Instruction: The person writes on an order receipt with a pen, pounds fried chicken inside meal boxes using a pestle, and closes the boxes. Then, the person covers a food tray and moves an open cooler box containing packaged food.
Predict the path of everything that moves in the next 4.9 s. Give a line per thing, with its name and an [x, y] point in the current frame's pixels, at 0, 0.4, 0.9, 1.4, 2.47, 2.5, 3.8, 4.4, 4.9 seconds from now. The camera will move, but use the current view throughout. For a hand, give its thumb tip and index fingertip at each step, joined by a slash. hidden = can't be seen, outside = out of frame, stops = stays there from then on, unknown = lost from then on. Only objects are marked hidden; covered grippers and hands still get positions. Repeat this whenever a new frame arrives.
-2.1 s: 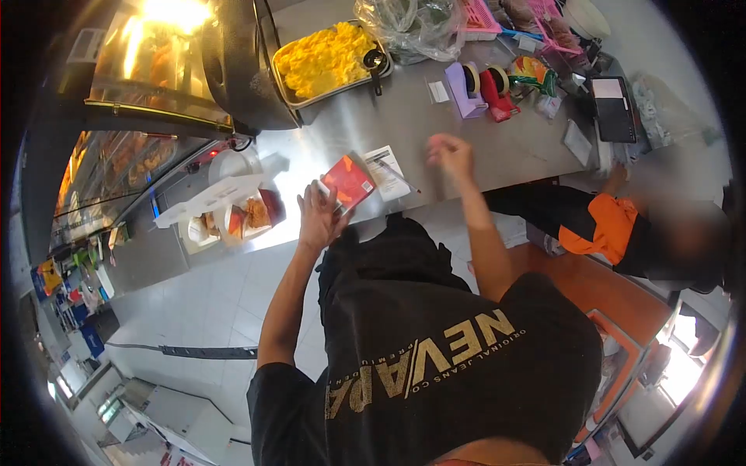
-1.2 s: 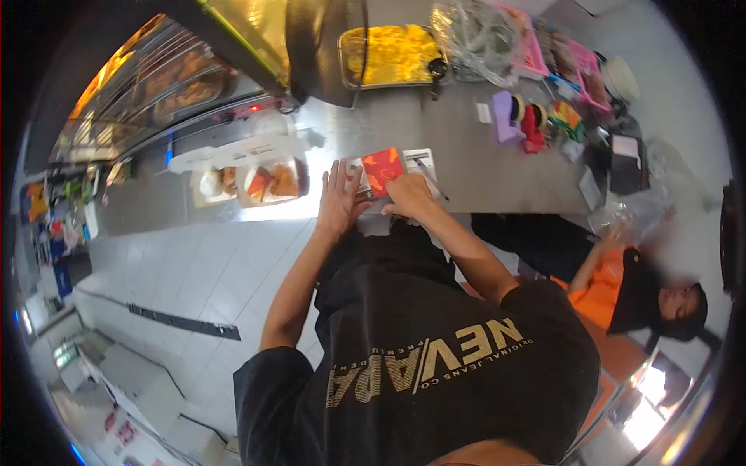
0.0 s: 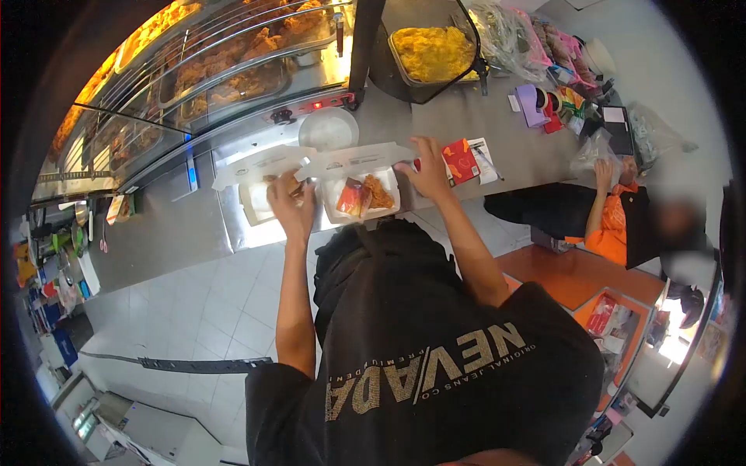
beige meal box: [361, 193] [362, 194] [363, 191] [362, 198] [361, 198] [362, 197] [365, 200] [393, 174] [387, 175]
left hand: [307, 180]/[293, 177] [330, 174]/[323, 167] [318, 183]/[314, 172] [337, 227]/[334, 206] [338, 208]/[318, 202] [341, 209]/[317, 200] [351, 231]/[356, 192] [381, 201]/[372, 174] [369, 211]/[366, 185]
right hand: [402, 157]/[414, 141] [382, 163]/[382, 145] [385, 156]/[383, 147] [393, 202]/[388, 182] [383, 191]/[389, 177] [383, 192]/[388, 178] [383, 214]/[357, 203] [549, 122]/[549, 123] [545, 119]/[540, 119]

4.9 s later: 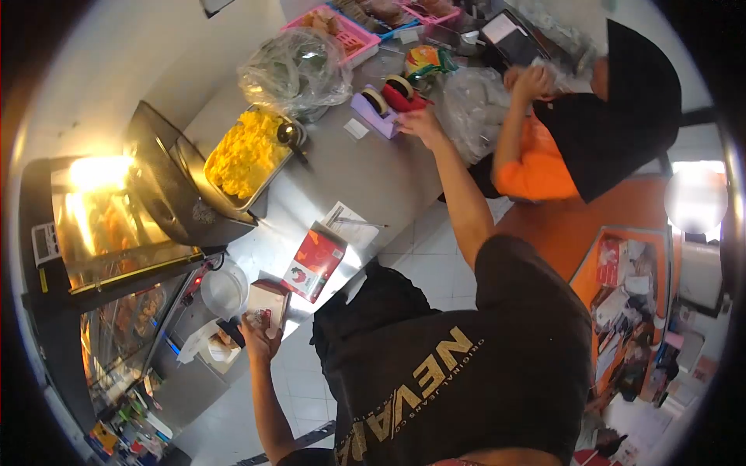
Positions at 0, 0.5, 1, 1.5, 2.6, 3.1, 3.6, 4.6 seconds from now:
beige meal box: [267, 306] [259, 310] [272, 301] [251, 304] [443, 144] stops
orange Mang Katsu meal box: [220, 347] [220, 347] [220, 347] [220, 347] [220, 344] [257, 334] [249, 342] [256, 343]
left hand: [279, 333]/[265, 314] [283, 327]/[264, 310] [275, 339]/[258, 319] [266, 332]/[246, 311] [210, 363]/[217, 362] [239, 349]/[239, 349] [227, 346]/[218, 340] [253, 363]/[242, 355]
right hand: [397, 119]/[396, 120] [312, 272]/[310, 272] [279, 322]/[290, 318] [302, 343]/[311, 330] [238, 343]/[246, 336] [276, 327]/[288, 318] [251, 323]/[237, 305] [281, 334]/[263, 325]

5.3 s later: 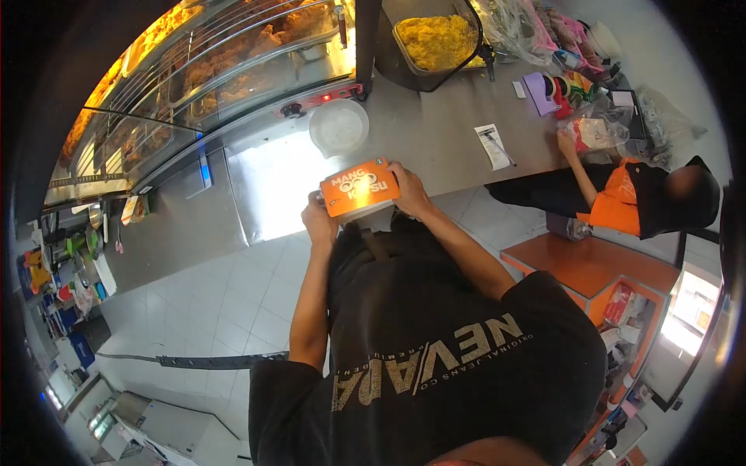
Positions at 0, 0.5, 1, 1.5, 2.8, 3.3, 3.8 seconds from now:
orange Mang Katsu meal box: [360, 189] [358, 187] [355, 189] [340, 197] [358, 190] [407, 162] [480, 128]
left hand: [334, 200]/[322, 196] [329, 199]/[325, 197] [339, 197]/[332, 198] [329, 203]/[320, 199] [348, 217]/[351, 178] [383, 195]/[389, 156] [450, 161]/[453, 131]
right hand: [388, 185]/[390, 169] [382, 184]/[388, 170] [382, 191]/[388, 171] [377, 208]/[382, 177] [388, 210]/[363, 178] [415, 184]/[389, 168] [493, 143]/[497, 133]

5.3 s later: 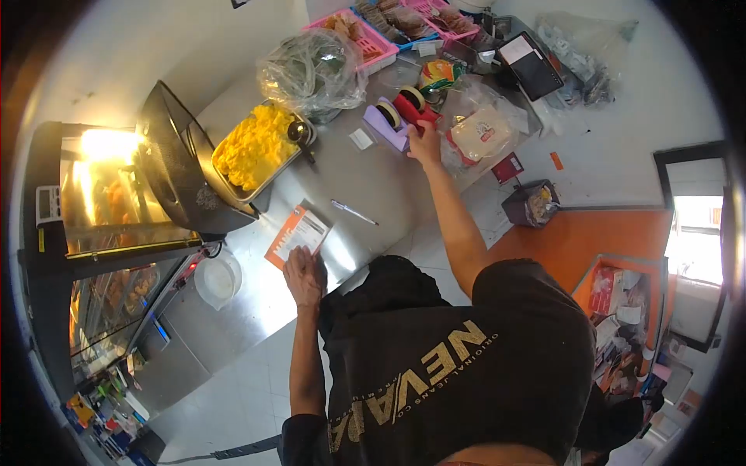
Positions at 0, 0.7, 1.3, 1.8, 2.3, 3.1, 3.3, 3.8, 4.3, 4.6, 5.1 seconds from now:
orange Mang Katsu meal box: [297, 239] [297, 240] [300, 237] [302, 232] [299, 235] [298, 236] [299, 233] [299, 231] [297, 240] [307, 236] [413, 177]
white order receipt: [303, 236] [304, 238] [306, 235] [303, 232] [300, 236] [300, 236] [300, 233] [296, 241] [298, 245] [310, 238] [415, 179]
left hand: [314, 262]/[306, 247] [313, 261]/[307, 247] [310, 263]/[302, 253] [306, 260]/[295, 250] [306, 258]/[295, 250] [307, 255]/[291, 248] [310, 258]/[294, 250] [305, 260]/[292, 248] [300, 268]/[282, 254] [287, 304]/[272, 300] [317, 362]/[320, 367]
right hand: [406, 128]/[413, 129] [410, 147]/[410, 147] [312, 252]/[313, 254] [317, 249]/[322, 244] [327, 185]/[341, 184] [404, 142]/[404, 141] [406, 152]/[408, 154] [284, 232]/[291, 232] [314, 251]/[269, 223] [328, 256]/[290, 215] [343, 201]/[352, 161]

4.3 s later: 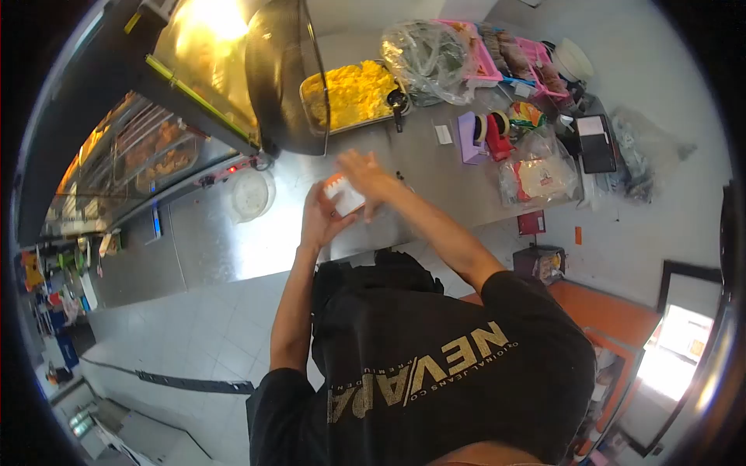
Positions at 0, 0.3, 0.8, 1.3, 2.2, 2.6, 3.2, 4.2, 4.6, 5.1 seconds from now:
orange Mang Katsu meal box: [347, 193] [359, 194] [476, 187] [466, 186] [466, 186] [466, 186] [466, 186] hidden hidden hidden
white order receipt: [349, 198] [362, 197] [477, 189] [468, 186] [468, 186] [468, 186] [468, 186] hidden hidden hidden
dark transparent food tray cover: [289, 82] [289, 82] [289, 82] [292, 70] [332, 75] [320, 83] [285, 106] hidden hidden hidden
left hand: [352, 216]/[339, 195] [317, 245]/[302, 236] [307, 320]/[306, 326] [287, 326]/[290, 329] [293, 304]/[293, 306] [290, 307]/[292, 307] [284, 346]/[288, 346] [216, 374]/[219, 373] [167, 362]/[172, 362] [136, 362]/[138, 361]
right hand: [368, 208]/[341, 162] [381, 217]/[366, 164] [421, 174]/[444, 145] [322, 90]/[323, 95] [396, 100]/[383, 103] [378, 121]/[369, 126] [284, 195]/[294, 196] [138, 313]/[141, 307] [118, 333]/[123, 328] [98, 276]/[98, 265]

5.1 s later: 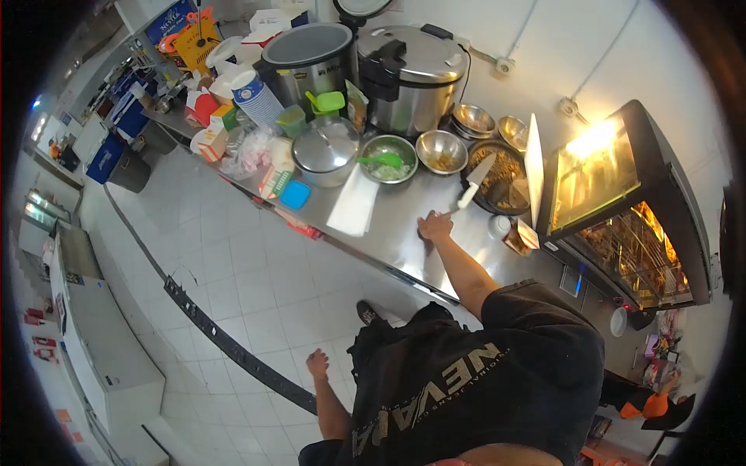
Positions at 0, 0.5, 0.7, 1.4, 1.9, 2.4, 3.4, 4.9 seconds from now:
pink-handled scissors: [444, 216] [422, 191] [399, 184] hidden hidden hidden hidden hidden
left hand: [315, 348]/[318, 347] [311, 328]/[309, 328] [290, 323]/[290, 322] [211, 276]/[219, 284] [157, 227]/[162, 233] [140, 220]/[140, 225] [92, 153]/[88, 153] [98, 154]/[92, 156]
right hand: [422, 219]/[432, 209] [410, 201]/[414, 202] [367, 208]/[373, 213] [159, 209]/[165, 211] [199, 177]/[202, 176] [163, 168]/[165, 169] [115, 171]/[116, 172] [118, 165]/[119, 164]

